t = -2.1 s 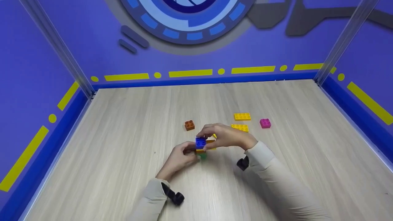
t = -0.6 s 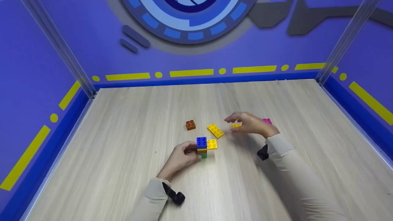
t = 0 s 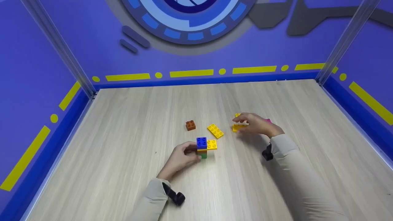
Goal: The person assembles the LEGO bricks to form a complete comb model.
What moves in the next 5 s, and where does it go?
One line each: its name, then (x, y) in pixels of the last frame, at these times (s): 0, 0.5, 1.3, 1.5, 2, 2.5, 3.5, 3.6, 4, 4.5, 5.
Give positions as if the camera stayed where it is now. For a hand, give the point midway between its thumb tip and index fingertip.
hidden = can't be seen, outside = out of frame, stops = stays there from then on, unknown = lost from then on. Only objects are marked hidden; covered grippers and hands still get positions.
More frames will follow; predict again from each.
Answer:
yellow 2x4 LEGO plate: (239, 128) (239, 128) (240, 128) (240, 128) (239, 129) (235, 130) (230, 126) (229, 126) (225, 127) (220, 130) (213, 134)
right hand: (237, 129) (238, 130) (239, 132) (239, 132) (237, 133) (234, 134) (228, 130) (227, 130) (224, 131) (218, 134) (213, 138)

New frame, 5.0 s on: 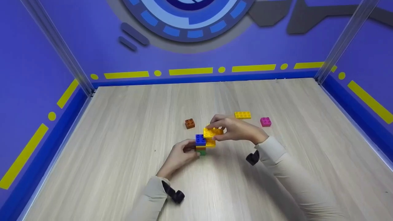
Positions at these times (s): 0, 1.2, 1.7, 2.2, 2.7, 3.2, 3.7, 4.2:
yellow 2x4 LEGO plate: (213, 133) (206, 136) stops
right hand: (213, 136) (204, 140) (204, 141) (204, 141) (204, 141) (204, 142) (205, 142) (209, 139)

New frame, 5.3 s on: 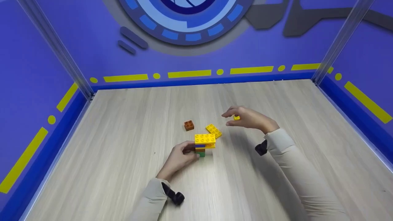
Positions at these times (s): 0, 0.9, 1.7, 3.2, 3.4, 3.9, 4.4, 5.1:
pink 2x2 LEGO brick: (264, 123) (264, 123) (264, 123) (256, 124) (253, 125) (246, 123) (237, 119) (222, 120)
right hand: (226, 124) (251, 120) (261, 125) (255, 127) (252, 127) (246, 125) (237, 122) (223, 123)

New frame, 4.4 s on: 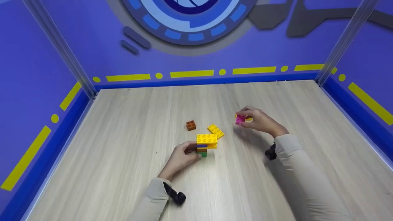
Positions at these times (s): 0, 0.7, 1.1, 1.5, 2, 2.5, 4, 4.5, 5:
pink 2x2 LEGO brick: (240, 120) (225, 120) (217, 123) (211, 128) (206, 132) (203, 135) stops
right hand: (240, 122) (225, 124) (217, 127) (212, 131) (206, 136) (203, 138) (203, 140) (202, 140) (206, 138)

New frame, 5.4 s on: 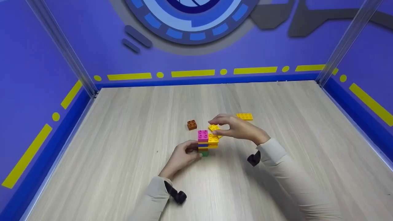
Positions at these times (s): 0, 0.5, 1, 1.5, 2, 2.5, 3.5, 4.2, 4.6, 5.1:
yellow 2x4 LEGO plate: (245, 117) (245, 117) (245, 117) (245, 117) (244, 117) (244, 121) (242, 125) (236, 125) (232, 124) (226, 125)
right hand: (213, 132) (225, 124) (239, 120) (244, 119) (245, 121) (243, 125) (241, 128) (236, 129) (232, 128) (226, 128)

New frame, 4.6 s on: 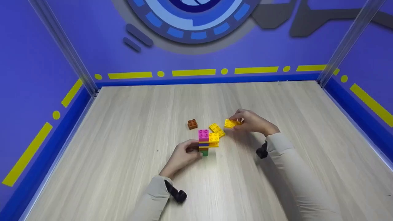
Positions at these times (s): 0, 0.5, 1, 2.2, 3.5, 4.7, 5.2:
yellow 2x4 LEGO plate: (233, 123) (227, 124) (219, 124) (209, 131) stops
right hand: (232, 128) (227, 128) (219, 128) (209, 135) (209, 136) (208, 137) (206, 130)

